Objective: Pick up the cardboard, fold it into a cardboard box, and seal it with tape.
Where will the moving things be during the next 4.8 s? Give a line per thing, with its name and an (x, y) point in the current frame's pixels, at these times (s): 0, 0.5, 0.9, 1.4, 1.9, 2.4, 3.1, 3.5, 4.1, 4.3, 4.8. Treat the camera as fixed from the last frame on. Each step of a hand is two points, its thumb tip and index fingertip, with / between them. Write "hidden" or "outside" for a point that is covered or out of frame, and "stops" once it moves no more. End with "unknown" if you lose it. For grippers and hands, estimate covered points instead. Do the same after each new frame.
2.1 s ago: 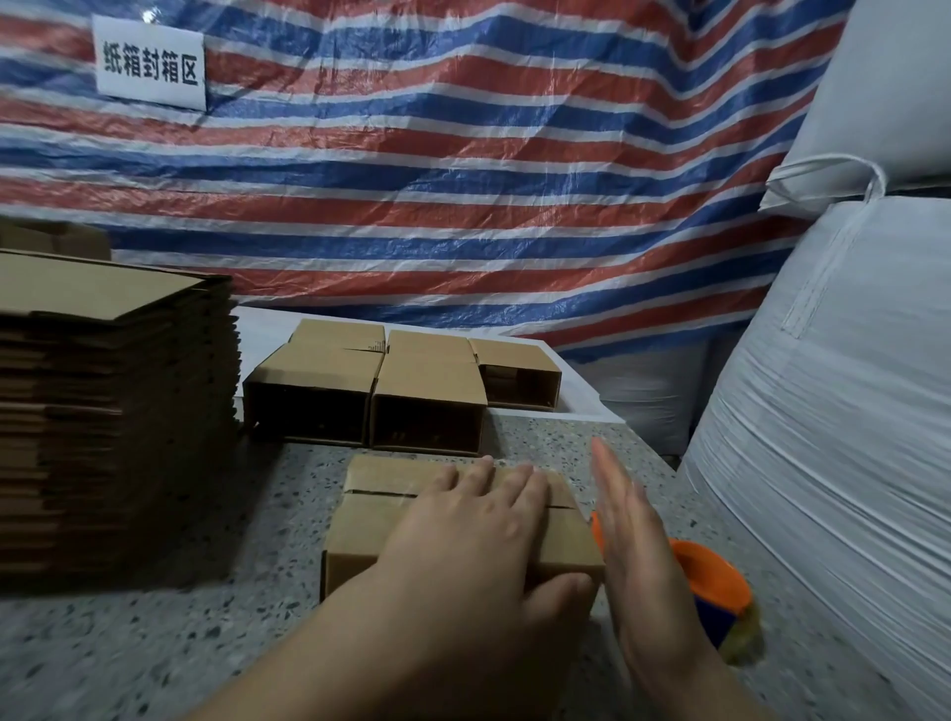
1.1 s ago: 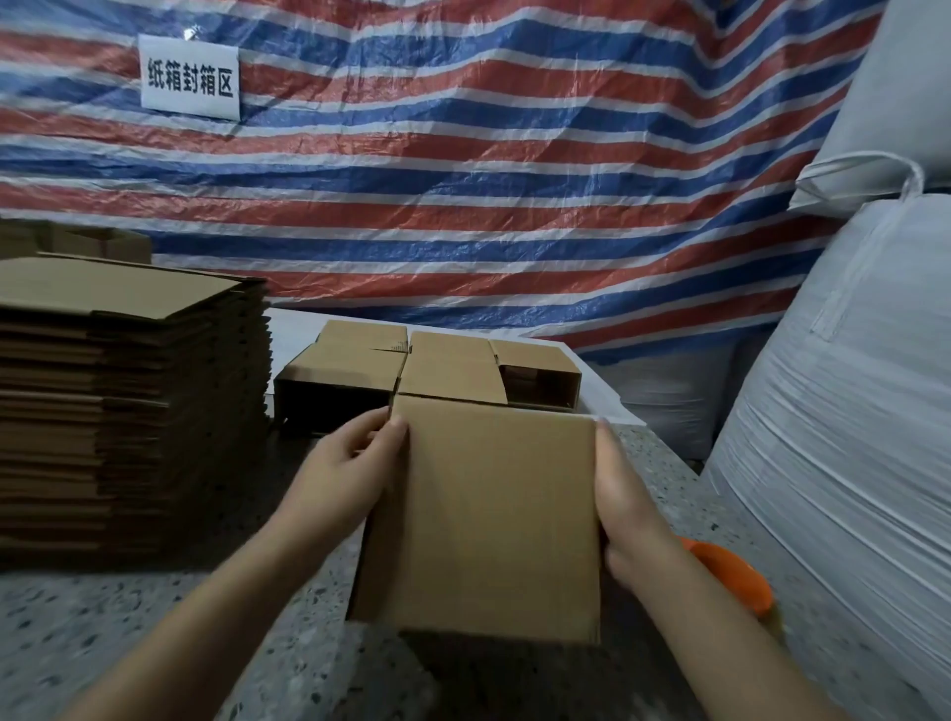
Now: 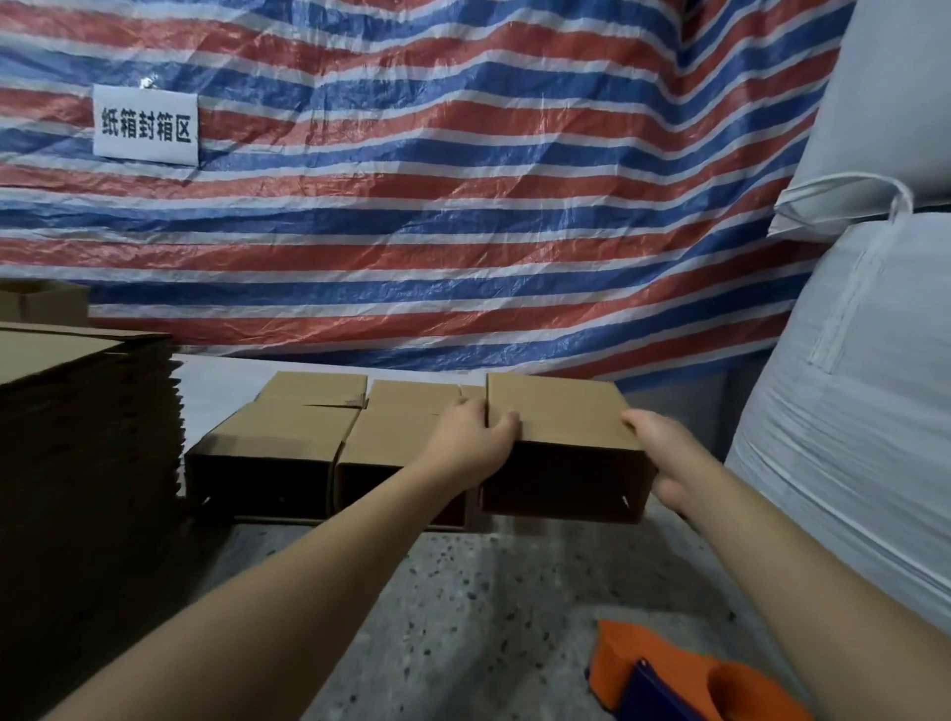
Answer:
brown cardboard box: (565, 443) (529, 466) (524, 464) (518, 497) stops
brown cardboard box: (37, 352) (37, 352) (37, 352) (37, 352) (37, 352) outside (454, 342) (441, 445) (429, 594) (429, 598) (452, 615)
left hand: (512, 406)/(493, 410) (500, 444)/(478, 459) (503, 440)/(480, 447) (455, 381)/(411, 423) (130, 367)/(86, 360) (40, 393)/(63, 393) (352, 107)/(400, 119) (298, 303)/(286, 343) (273, 461)/(294, 498) (272, 463)/(288, 495) (292, 480)/(321, 493)
right hand: (616, 419)/(606, 427) (581, 455)/(573, 458) (581, 443)/(578, 457) (559, 404)/(557, 426) (515, 370)/(523, 397) (497, 384)/(505, 410) (640, 176)/(605, 232) (594, 337)/(565, 391) (601, 474)/(530, 500) (588, 466)/(510, 498) (593, 484)/(490, 504)

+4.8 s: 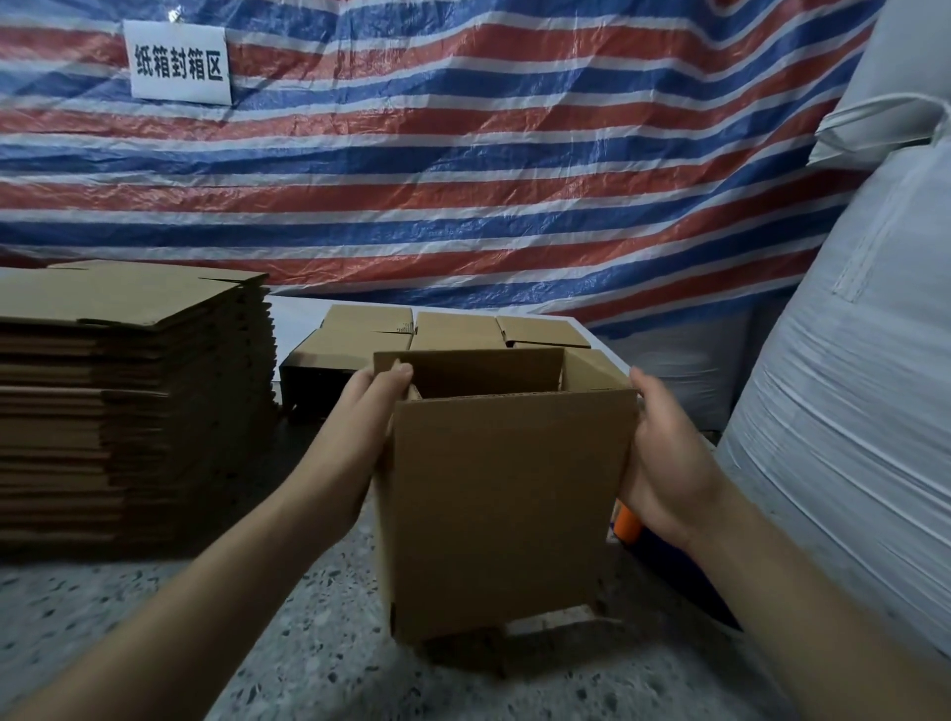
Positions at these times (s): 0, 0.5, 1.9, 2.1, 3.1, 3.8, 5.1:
brown cardboard box: (502, 491) (494, 513) (503, 522) (503, 522) (502, 524) (499, 527) (506, 543)
left hand: (408, 359)/(419, 377) (365, 371)/(430, 398) (417, 430)/(393, 396) (417, 421)/(430, 435) (419, 410)/(426, 450) (417, 442)/(397, 390) (567, 503)/(560, 430)
right hand: (627, 366)/(551, 377) (614, 399)/(556, 422) (621, 437)/(581, 467) (624, 433)/(573, 460) (581, 446)/(567, 454) (582, 453)/(568, 397) (571, 442)/(567, 462)

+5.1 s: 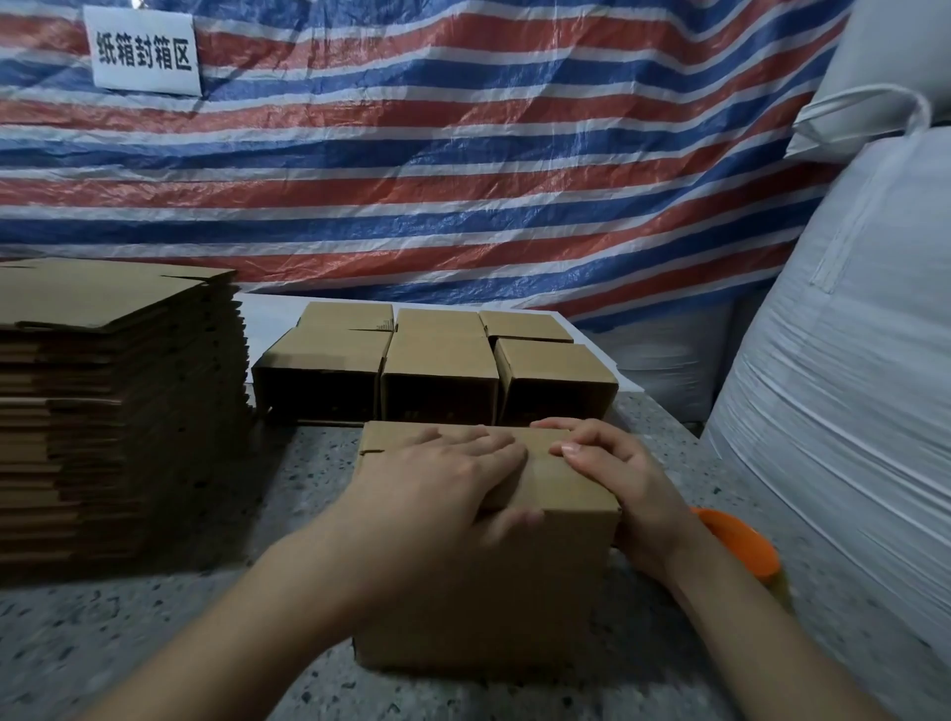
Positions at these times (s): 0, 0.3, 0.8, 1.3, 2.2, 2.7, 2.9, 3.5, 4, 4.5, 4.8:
brown cardboard box: (487, 547) (487, 549) (486, 547) (477, 550) (478, 552) (478, 548) (478, 545) (478, 545) (476, 542) (466, 553) (470, 554)
orange and blue tape dispenser: (739, 553) (739, 553) (666, 546) (532, 372) (418, 446) (515, 428) (495, 436) (424, 432) (431, 442) stops
left hand: (547, 507)/(540, 430) (543, 505)/(537, 433) (537, 487)/(534, 432) (425, 352)/(461, 384) (394, 374)/(410, 368) (374, 367)/(387, 377) (376, 385)/(371, 422) (348, 429)/(346, 450) (361, 439)/(369, 485) (372, 460)/(358, 405) (375, 485)/(353, 417)
right hand: (551, 442)/(548, 463) (623, 455)/(659, 480) (641, 524)/(683, 553) (546, 251)/(549, 305) (452, 319)/(485, 369) (490, 343)/(505, 362) (484, 358)/(522, 373) (435, 366)/(493, 379) stops

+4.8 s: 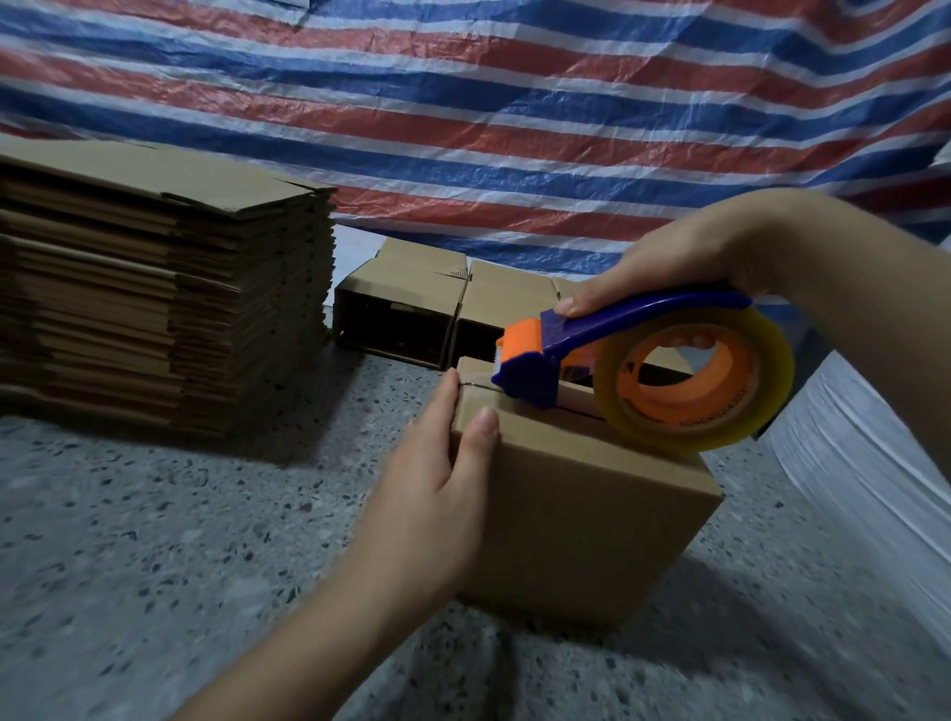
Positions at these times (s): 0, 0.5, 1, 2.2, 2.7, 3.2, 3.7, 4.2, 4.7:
orange and blue tape dispenser: (657, 366) (691, 373) (773, 407) outside outside (795, 511) (880, 560) stops
left hand: (491, 413)/(459, 345) (545, 431)/(501, 339) (548, 430)/(495, 395) (734, 512)/(645, 375) (742, 503)/(707, 393) (748, 506)/(706, 409) (747, 501)/(728, 415) (737, 495)/(717, 392) (731, 492)/(720, 358)
right hand: (564, 311)/(603, 343) (563, 331)/(598, 345) (662, 367)/(702, 389) (766, 398)/(782, 423) (828, 418)/(900, 450) (705, 494)/(774, 525) (769, 403)/(722, 480) (674, 431)/(638, 453) (714, 462)/(632, 424)

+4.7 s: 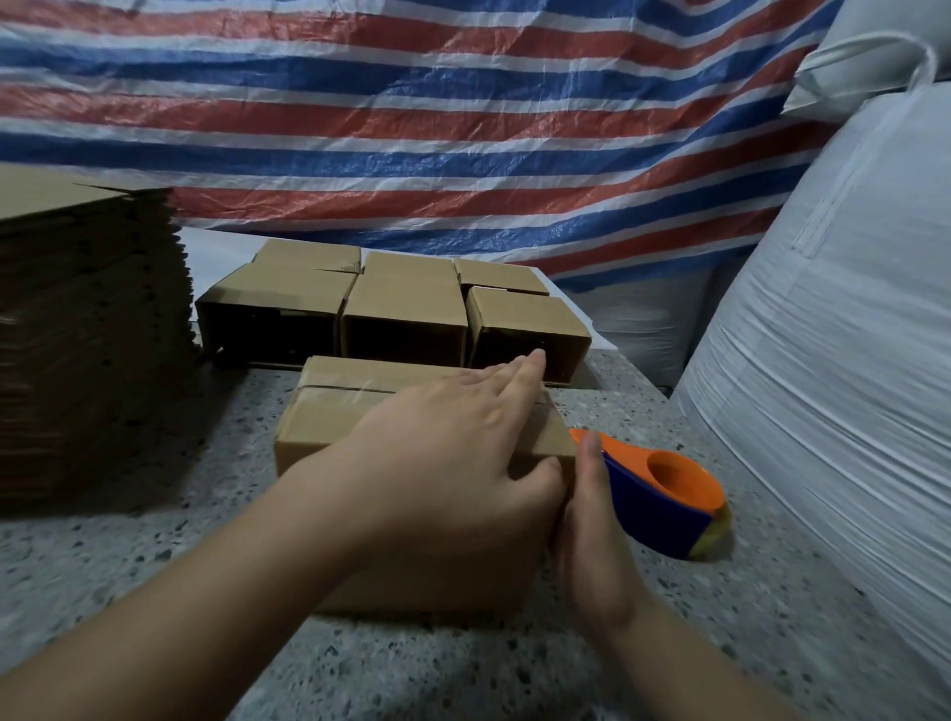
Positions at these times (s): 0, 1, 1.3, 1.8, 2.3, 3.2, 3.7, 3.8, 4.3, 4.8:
brown cardboard box: (425, 483) (356, 499) (356, 480) (321, 480) (205, 361) (108, 338) stops
brown cardboard box: (45, 195) (45, 195) (45, 195) (45, 195) (45, 195) (45, 195) outside outside outside (359, 176)
left hand: (572, 453)/(560, 318) (322, 361)/(334, 347) (321, 372)/(310, 407) (305, 444)/(281, 397) (181, 360)/(187, 377) (156, 186)/(129, 168) (85, 248)/(84, 245) (85, 244)/(82, 242) (245, 103)/(212, 77) (365, 35)/(382, 52)
right hand: (564, 425)/(500, 398) (542, 362)/(520, 443) (459, 359)/(486, 400) (441, 432)/(444, 464) (315, 349)/(332, 371) (363, 221)/(364, 257) (301, 211)/(316, 255) (300, 210)/(314, 257) (396, 121)/(398, 161) (577, 80)/(568, 139)

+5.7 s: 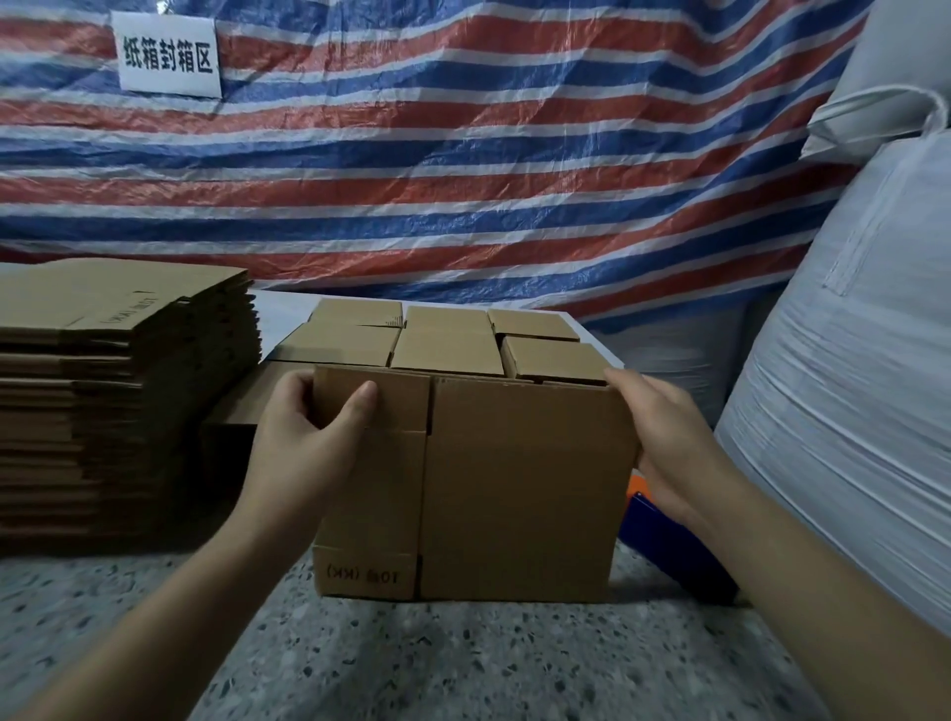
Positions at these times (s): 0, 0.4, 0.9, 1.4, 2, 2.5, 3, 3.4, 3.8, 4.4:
brown cardboard box: (468, 485) (469, 486) (499, 491) (498, 498) (491, 500) (492, 501) stops
left hand: (368, 378)/(350, 374) (370, 351)/(334, 369) (364, 360)/(383, 370) (388, 376)/(420, 397) (379, 376)/(425, 404) (401, 403)/(436, 419) (414, 428)/(416, 396) (409, 420)/(426, 430) (365, 376)/(420, 446) (415, 393)/(423, 442)
right hand: (600, 370)/(578, 398) (607, 358)/(557, 381) (613, 379)/(562, 373) (611, 396)/(563, 416) (625, 410)/(548, 432) (609, 418)/(562, 449) (611, 423)/(563, 455) (613, 410)/(549, 431) (571, 440)/(554, 442) (569, 438)/(556, 430)

